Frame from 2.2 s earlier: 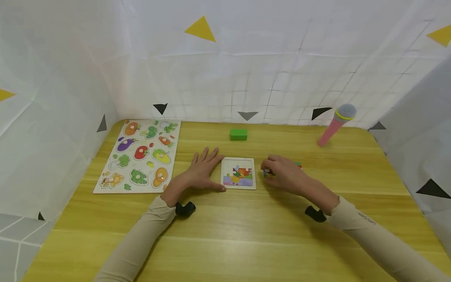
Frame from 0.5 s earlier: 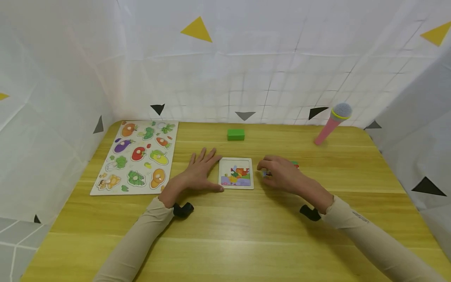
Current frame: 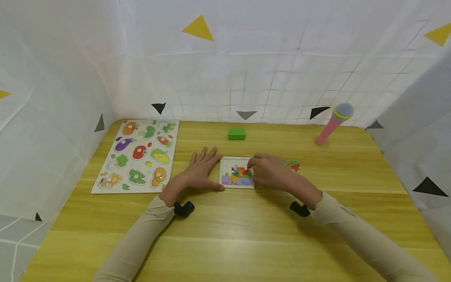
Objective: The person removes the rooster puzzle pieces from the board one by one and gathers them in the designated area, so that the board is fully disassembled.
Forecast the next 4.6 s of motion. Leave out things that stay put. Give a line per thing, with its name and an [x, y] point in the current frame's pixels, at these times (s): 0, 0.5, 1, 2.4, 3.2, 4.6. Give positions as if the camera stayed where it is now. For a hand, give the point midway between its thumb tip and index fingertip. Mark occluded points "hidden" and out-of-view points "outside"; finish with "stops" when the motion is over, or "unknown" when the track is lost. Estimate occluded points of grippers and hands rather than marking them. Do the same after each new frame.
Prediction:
dark green rooster body puzzle piece: [235, 172] [235, 172] [236, 171] [236, 170] [237, 169] [260, 172]
right hand: [255, 174] [246, 173] [240, 173] [238, 174] [238, 173] [262, 176]

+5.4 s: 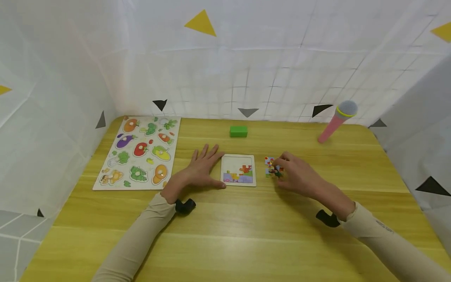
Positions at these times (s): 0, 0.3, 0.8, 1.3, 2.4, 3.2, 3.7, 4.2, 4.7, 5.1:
right hand: [280, 174] [286, 176] [289, 178] [289, 179] [276, 172] [259, 171] [249, 172] stops

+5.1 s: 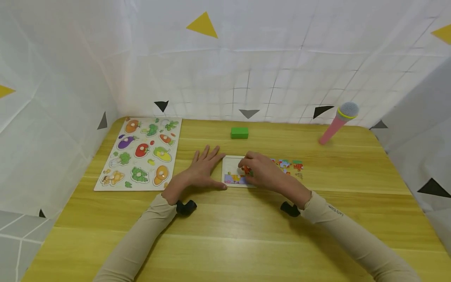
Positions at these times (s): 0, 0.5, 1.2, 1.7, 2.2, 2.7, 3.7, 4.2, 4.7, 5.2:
red-orange rooster tail puzzle piece: [247, 169] [252, 169] [274, 173] [283, 173] [294, 174] [299, 174] stops
right hand: [247, 173] [251, 174] [273, 178] [285, 178] [294, 179] [300, 179] [301, 179] [284, 175] [264, 175] [246, 176]

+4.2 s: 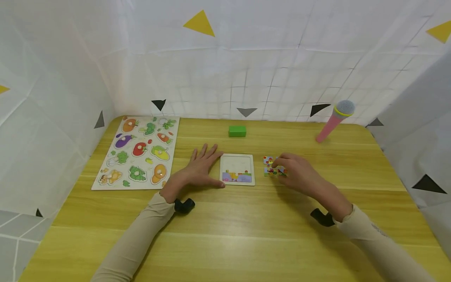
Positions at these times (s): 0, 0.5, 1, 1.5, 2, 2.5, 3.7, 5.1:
purple corner puzzle piece: [226, 176] [226, 176] [226, 176] [226, 176] [226, 176] [226, 176] [226, 175] [250, 176]
right hand: [281, 173] [261, 173] [243, 174] [234, 175] [228, 178] [227, 178] [228, 177] [251, 177]

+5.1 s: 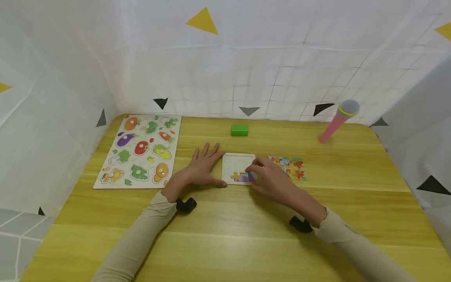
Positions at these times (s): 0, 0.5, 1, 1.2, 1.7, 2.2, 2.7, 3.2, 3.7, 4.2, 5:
purple corner puzzle piece: [252, 176] [266, 180] [271, 183] stops
right hand: [253, 177] [267, 183] [274, 185] [275, 186] [274, 185] [269, 183] [254, 180] [242, 178] [237, 177] stops

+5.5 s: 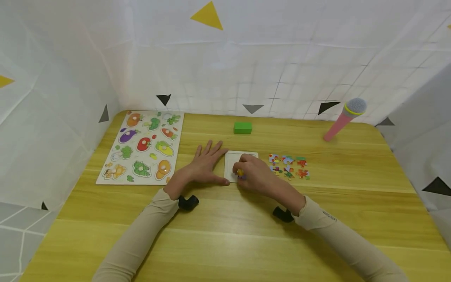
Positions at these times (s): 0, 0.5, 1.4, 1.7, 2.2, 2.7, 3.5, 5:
purple and yellow rooster feet puzzle piece: [240, 172] [246, 169] [280, 175] [284, 178] [290, 182] [291, 186] hidden hidden
right hand: [241, 178] [244, 172] [277, 178] [283, 182] [290, 186] [291, 188] [272, 181] [253, 178]

